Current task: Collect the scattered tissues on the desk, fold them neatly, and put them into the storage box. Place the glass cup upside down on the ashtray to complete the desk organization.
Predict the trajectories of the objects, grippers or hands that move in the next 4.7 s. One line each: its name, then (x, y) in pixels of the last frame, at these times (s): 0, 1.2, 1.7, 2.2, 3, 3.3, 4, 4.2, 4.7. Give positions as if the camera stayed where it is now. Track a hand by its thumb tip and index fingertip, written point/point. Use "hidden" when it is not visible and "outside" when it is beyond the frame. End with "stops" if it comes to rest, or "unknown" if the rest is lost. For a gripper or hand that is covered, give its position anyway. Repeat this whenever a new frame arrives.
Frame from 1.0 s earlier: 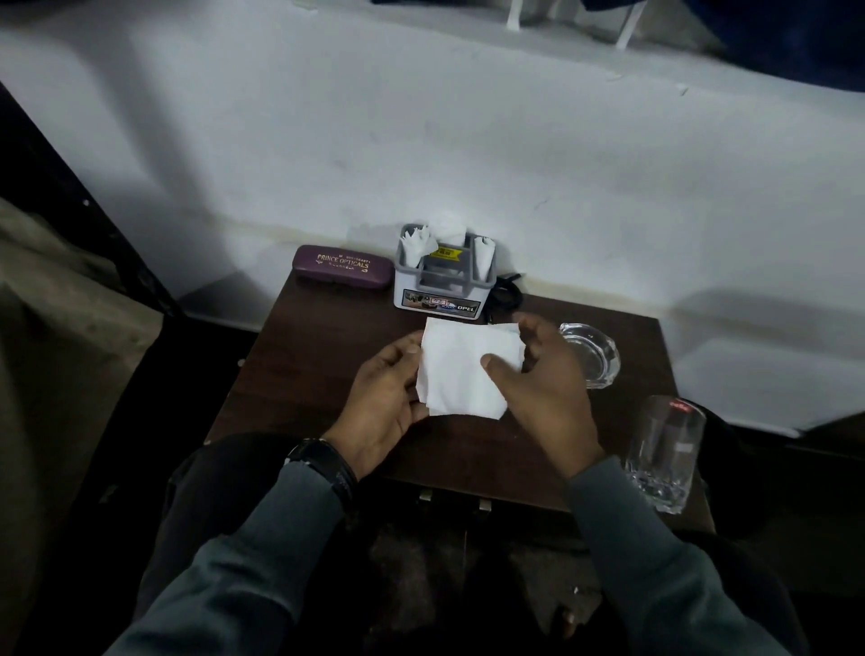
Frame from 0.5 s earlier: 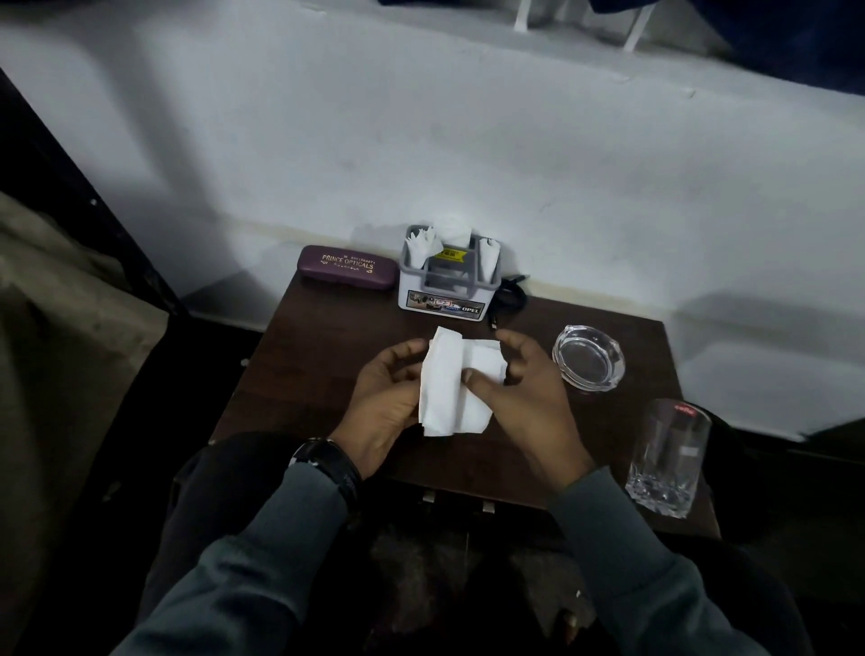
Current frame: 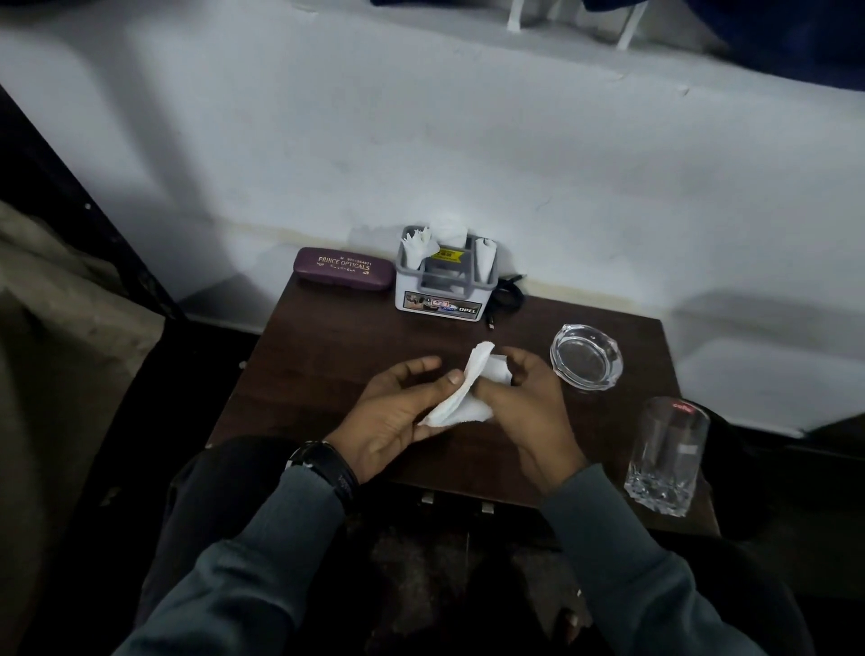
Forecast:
white paper tissue: (468, 388) (465, 373) (456, 256) (450, 260) (443, 271) stops
left hand: (461, 376)/(446, 365) (463, 375)/(430, 334) (435, 351)/(399, 328) (433, 351)/(404, 331) (435, 356)/(409, 337) (437, 361)/(415, 341) (490, 408)/(485, 373) (567, 413)/(552, 360) (606, 398)/(564, 311)
right hand: (468, 385)/(487, 357) (459, 373)/(466, 305) (454, 248)/(454, 189) (448, 255)/(437, 201) (445, 274)/(427, 226) (457, 281)/(459, 211) (649, 357)/(674, 323) (673, 398)/(734, 394) (644, 431)/(726, 422)

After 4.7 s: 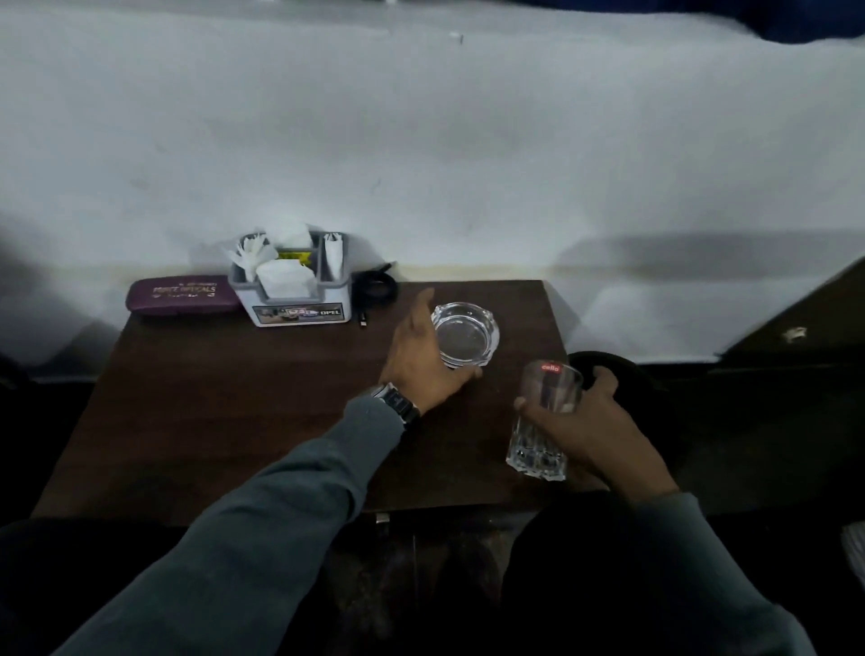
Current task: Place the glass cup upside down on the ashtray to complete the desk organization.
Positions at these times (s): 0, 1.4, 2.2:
clear drinking glass: (543, 421) (436, 249) (421, 253)
round glass ashtray: (464, 334) (440, 294) (438, 291)
left hand: (483, 373)/(428, 292) (467, 317)/(403, 257) (460, 337)/(398, 268)
right hand: (515, 400)/(602, 371) (433, 273)/(475, 226) (429, 277)/(486, 225)

